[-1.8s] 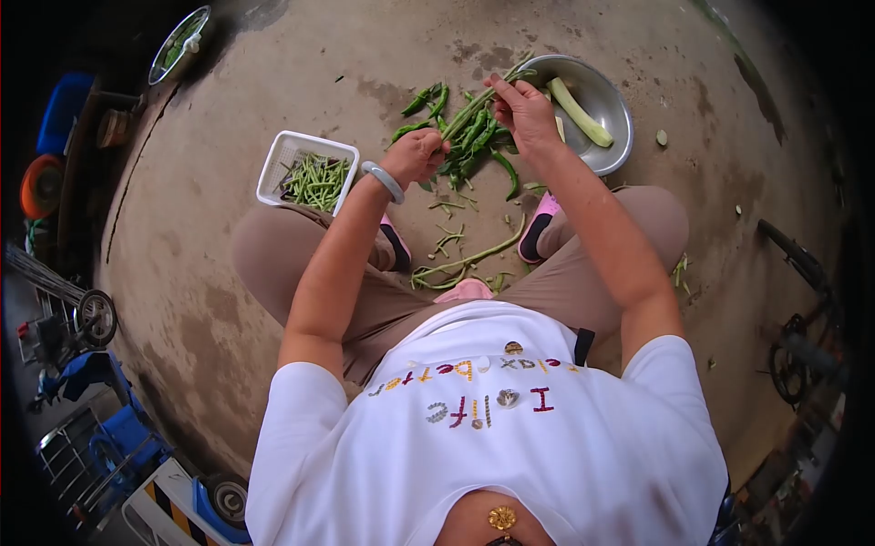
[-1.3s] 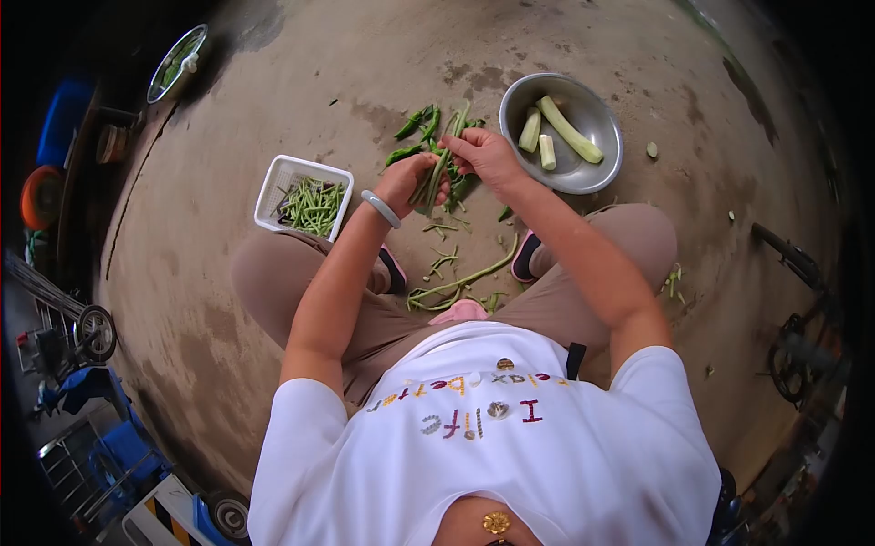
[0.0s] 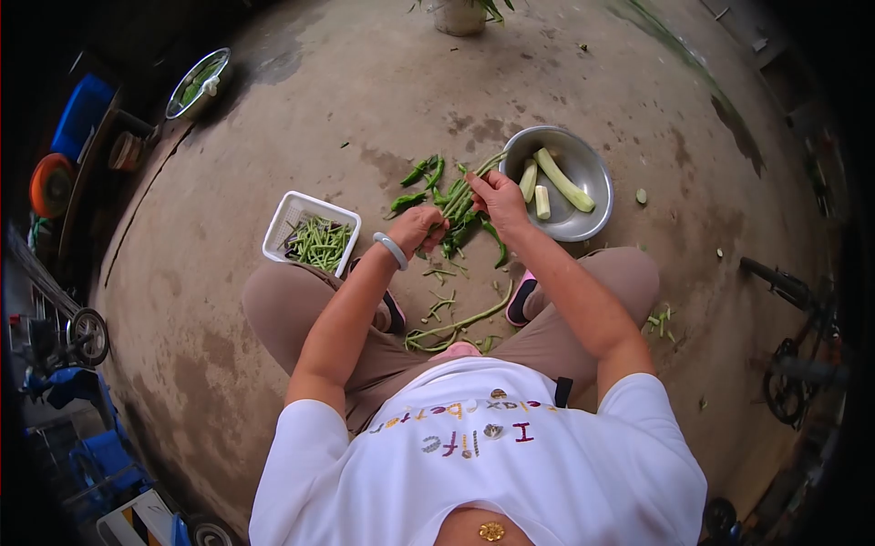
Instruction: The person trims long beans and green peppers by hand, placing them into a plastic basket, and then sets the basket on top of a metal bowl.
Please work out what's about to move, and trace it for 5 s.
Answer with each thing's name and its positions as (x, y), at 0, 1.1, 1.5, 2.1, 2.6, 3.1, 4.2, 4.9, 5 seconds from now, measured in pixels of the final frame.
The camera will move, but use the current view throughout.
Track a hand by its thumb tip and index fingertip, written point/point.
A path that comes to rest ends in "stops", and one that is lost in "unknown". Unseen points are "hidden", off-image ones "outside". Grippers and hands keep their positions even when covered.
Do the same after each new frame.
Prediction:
bunch of long green beans: (462, 191) (455, 208) (445, 211) (437, 230) (436, 206) hidden hidden hidden hidden
long green pepper: hidden hidden hidden hidden hidden hidden (467, 221) (458, 270) (459, 275)
left hand: (441, 219)/(444, 227) (448, 222)/(452, 232) (439, 219)/(441, 227) (448, 213)/(451, 220) (443, 210)/(438, 215) (315, 216)/(307, 209) (400, 219)/(394, 208) (458, 257)/(465, 262) (454, 254)/(466, 266)
right hand: (470, 176)/(474, 187) (463, 177)/(462, 186) (455, 192)/(459, 194) (453, 199)/(457, 209) (452, 201)/(461, 202) (469, 252)/(475, 246) (463, 230)/(464, 230) (473, 232)/(471, 243) (469, 238)/(469, 248)

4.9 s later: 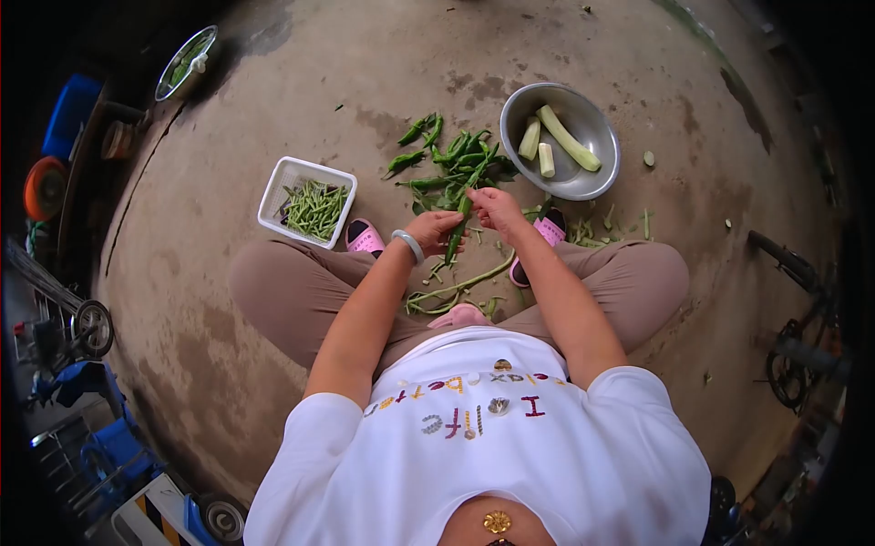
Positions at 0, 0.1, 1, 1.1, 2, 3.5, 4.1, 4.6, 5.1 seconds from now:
long green pepper: (458, 228) (459, 233) (457, 237) (459, 225) (445, 221) (444, 207) (438, 248) (410, 231) (410, 224)
slender green pepper: hidden hidden hidden hidden hidden (458, 224) (444, 222) (417, 226) (417, 218)
left hand: (458, 214)/(465, 219) (454, 211)/(467, 223) (461, 220)/(471, 230) (460, 220)/(468, 230) (452, 228)/(438, 226) (454, 212)/(451, 224) (447, 234)/(447, 239) (430, 239)/(424, 243) (430, 226)/(425, 229)
right hand: (474, 188)/(472, 199) (469, 194)/(469, 204) (465, 201)/(471, 209) (465, 200)/(471, 209) (479, 219)/(484, 224) (453, 233)/(455, 246) (491, 270)/(499, 265) (458, 230)/(467, 224) (459, 235)/(467, 227)

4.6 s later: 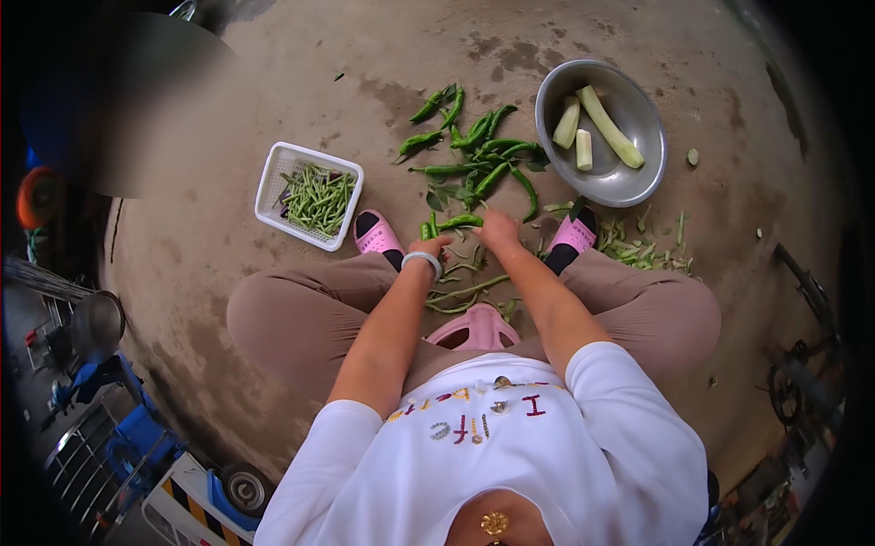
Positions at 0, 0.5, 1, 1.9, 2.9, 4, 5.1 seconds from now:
long green pepper: (425, 232) (426, 227) (423, 221) (429, 225) (432, 208) (459, 218) (320, 183)
slender green pepper: (433, 227) (434, 220) (430, 217) (435, 222) (442, 204) (472, 217) (331, 185)
bright green pepper: (461, 221) (465, 221) (448, 217) (441, 209) (452, 204) (482, 218) (338, 183)
curved green pepper: (528, 191) (528, 191) (528, 191) (528, 191) (494, 201) (494, 220) (343, 185)
left hand: (449, 243)/(441, 245) (448, 230)/(443, 232) (448, 220)/(439, 225) (435, 197)/(433, 206) (459, 212)/(457, 213) (485, 236)/(482, 220) (347, 186)/(340, 197)
right hand: (480, 230)/(490, 223) (480, 234)/(489, 224) (469, 234)/(468, 241) (477, 271)/(480, 268) (486, 229)/(484, 237) (498, 200)/(512, 222) (484, 186)/(492, 198)

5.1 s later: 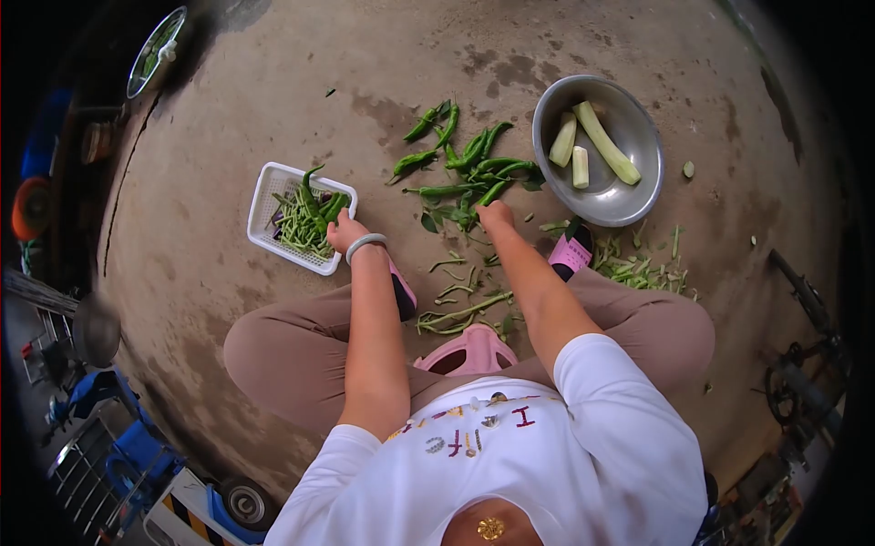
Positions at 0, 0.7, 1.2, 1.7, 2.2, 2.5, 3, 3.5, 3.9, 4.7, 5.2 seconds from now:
large dark green pepper: (494, 192) (443, 247) (433, 246) (423, 234) (428, 231) (430, 233) (423, 228) (446, 256) (444, 278) (437, 272) (444, 279)
left hand: (340, 211)/(334, 221) (425, 216)/(440, 222) (429, 222)/(443, 223) (402, 217)/(419, 214) (409, 206)/(425, 203) (414, 207)/(432, 209) (403, 209)/(417, 208) (419, 222)/(437, 225) (408, 242)/(426, 243) stops
right hand: (479, 207)/(487, 218) (449, 266)/(458, 276) (434, 262)/(443, 265) (439, 238)/(441, 259) (448, 250)/(449, 261) (447, 260)/(451, 263) (464, 274)/(466, 274) (464, 276)/(466, 271) (460, 305)/(465, 296) (458, 294)/(461, 289) (456, 304)/(464, 298)

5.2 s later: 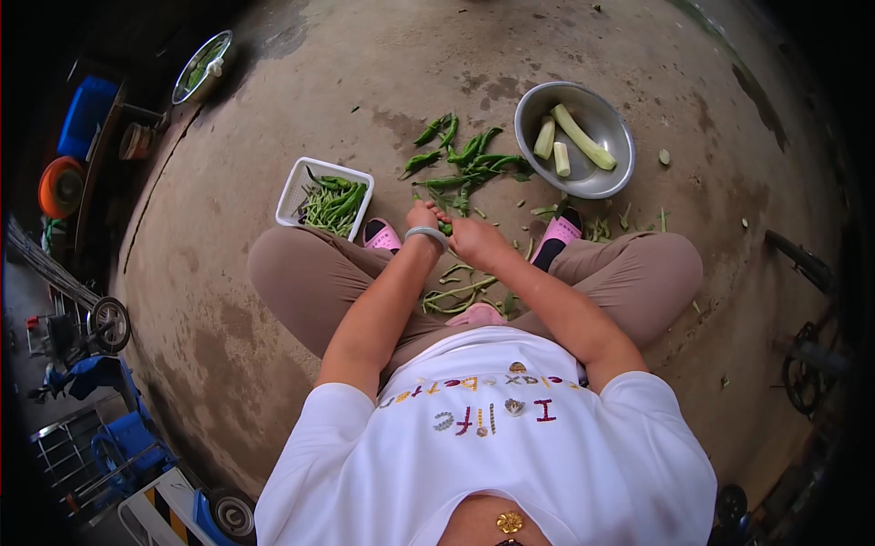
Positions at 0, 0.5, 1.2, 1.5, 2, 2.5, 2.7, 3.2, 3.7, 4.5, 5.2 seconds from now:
large dark green pepper: (443, 225) (436, 212) (475, 210) (467, 205) (466, 220) (476, 228) (469, 221) (476, 219) (474, 210) (468, 223) (471, 231)
left hand: (416, 198)/(430, 204) (424, 191)/(439, 196) (472, 203)/(476, 213) (470, 200)/(470, 204) (461, 200)/(477, 211) (477, 209)/(486, 222) (467, 206)/(478, 218) (479, 209)/(480, 223) (476, 208)/(473, 213) (464, 203)/(476, 214) (479, 212)/(483, 220)
right hand: (452, 237)/(460, 237) (480, 223)/(482, 230) (488, 184)/(482, 193) (482, 183)/(476, 194) (485, 184)/(479, 188) (490, 181)/(484, 197) (493, 181)/(483, 192) (487, 188)/(492, 200) (481, 188)/(484, 195) (489, 183)/(482, 195) (490, 182)/(487, 196)

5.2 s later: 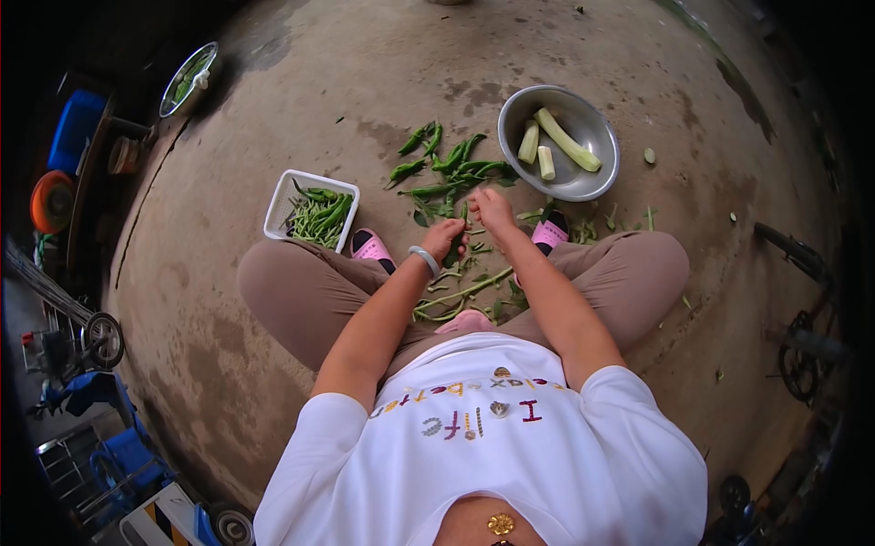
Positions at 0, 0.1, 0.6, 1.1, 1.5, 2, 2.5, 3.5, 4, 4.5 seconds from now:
large dark green pepper: (457, 239) (456, 238) (459, 239) (456, 235) (456, 234) (453, 223) (462, 217) (456, 224) (456, 233) (460, 238)
left hand: (464, 220)/(468, 228) (462, 219)/(467, 227) (464, 219)/(473, 230) (459, 217)/(467, 227) (463, 219)/(471, 231) (462, 218)/(454, 222) (463, 216)/(466, 225) (464, 227)/(450, 224) (453, 215)/(465, 224) (461, 221)/(472, 233)

